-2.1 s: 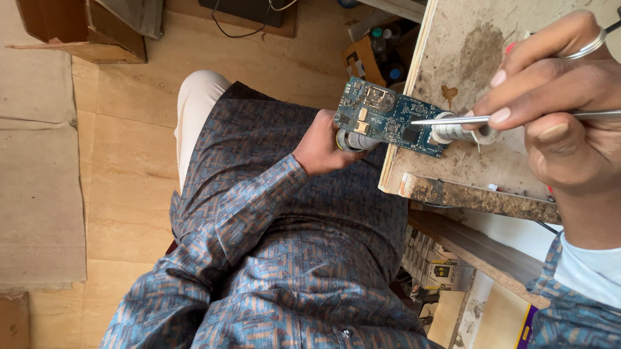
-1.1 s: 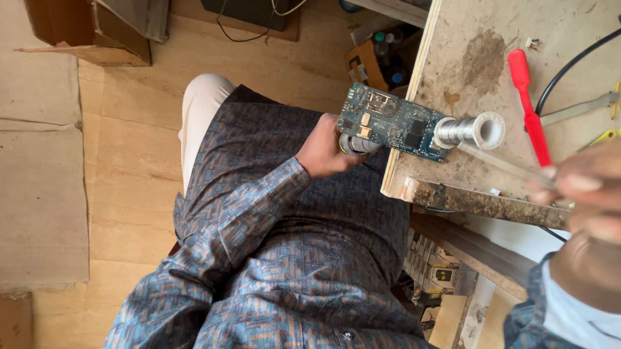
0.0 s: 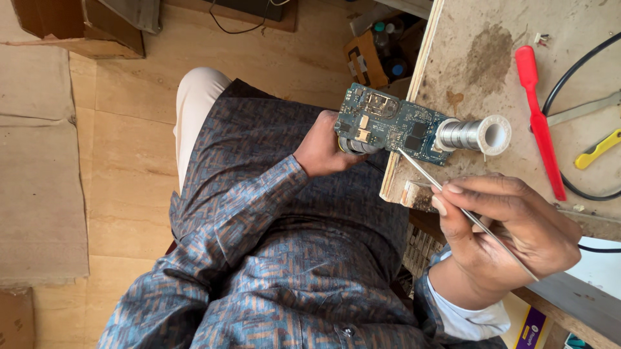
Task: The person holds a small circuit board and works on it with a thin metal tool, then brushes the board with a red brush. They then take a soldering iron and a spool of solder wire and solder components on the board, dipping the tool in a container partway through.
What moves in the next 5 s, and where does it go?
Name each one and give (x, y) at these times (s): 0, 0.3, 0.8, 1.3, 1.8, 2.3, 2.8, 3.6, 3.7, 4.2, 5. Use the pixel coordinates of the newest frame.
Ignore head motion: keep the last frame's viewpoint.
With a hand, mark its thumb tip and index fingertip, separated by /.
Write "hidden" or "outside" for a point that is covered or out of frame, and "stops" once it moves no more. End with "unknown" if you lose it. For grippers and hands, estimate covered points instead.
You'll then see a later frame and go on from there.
thin metal tweezers: (468, 213) (465, 214) (461, 213) (458, 212) (457, 212) (458, 212) (463, 209) (456, 206) (455, 206) (453, 205) (450, 206)
right hand: (438, 187)/(458, 187) (432, 189)/(455, 185) (426, 191)/(449, 185) (424, 189)/(448, 185) (424, 190)/(448, 183) (424, 188)/(448, 183) (430, 188)/(454, 181) (424, 187)/(447, 180) stops

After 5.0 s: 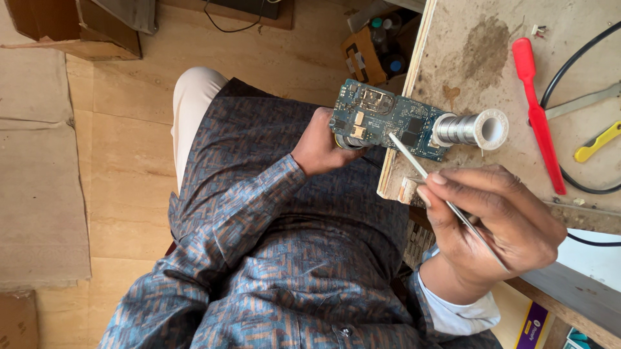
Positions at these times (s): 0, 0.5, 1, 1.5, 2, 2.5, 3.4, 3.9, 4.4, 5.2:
thin metal tweezers: (448, 202) (447, 200) (448, 201) (512, 219) hidden hidden hidden outside outside outside
black and yellow hot-air soldering handpiece: (348, 142) (349, 143) (348, 142) (346, 141) (337, 137) (334, 134) (332, 134) (319, 133) (266, 147) (254, 154)
left hand: (366, 147)/(371, 127) (367, 147)/(370, 129) (367, 147)/(371, 128) (365, 146)/(371, 126) (356, 144)/(359, 121) (351, 143)/(356, 122) (353, 140)/(356, 122) (345, 133)/(347, 122) (316, 140)/(308, 143) (303, 147)/(293, 149)
right hand: (418, 183)/(442, 173) (417, 180)/(440, 169) (418, 182)/(443, 171) (501, 205)/(518, 196) outside outside outside outside (569, 124)/outside (610, 102)/outside

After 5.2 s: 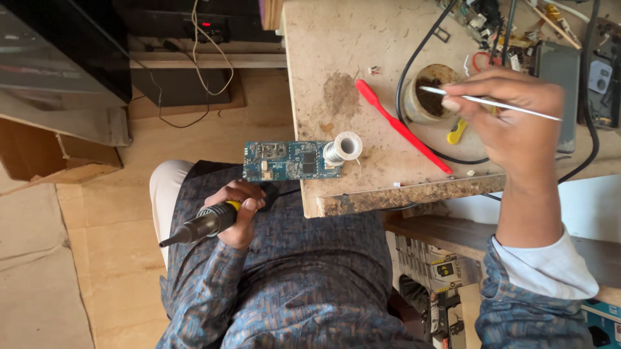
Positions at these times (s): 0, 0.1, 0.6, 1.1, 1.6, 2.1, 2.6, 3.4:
thin metal tweezers: (491, 103) (484, 101) (473, 98) (495, 89) (483, 88) (488, 87) (521, 83) (546, 92)
right hand: (449, 99)/(454, 87) (442, 100)/(448, 87) (436, 90)/(439, 75) (446, 81)/(450, 73) (444, 81)/(446, 71) (443, 82)/(447, 71) (478, 70)/(482, 56) (529, 87)/(521, 86)

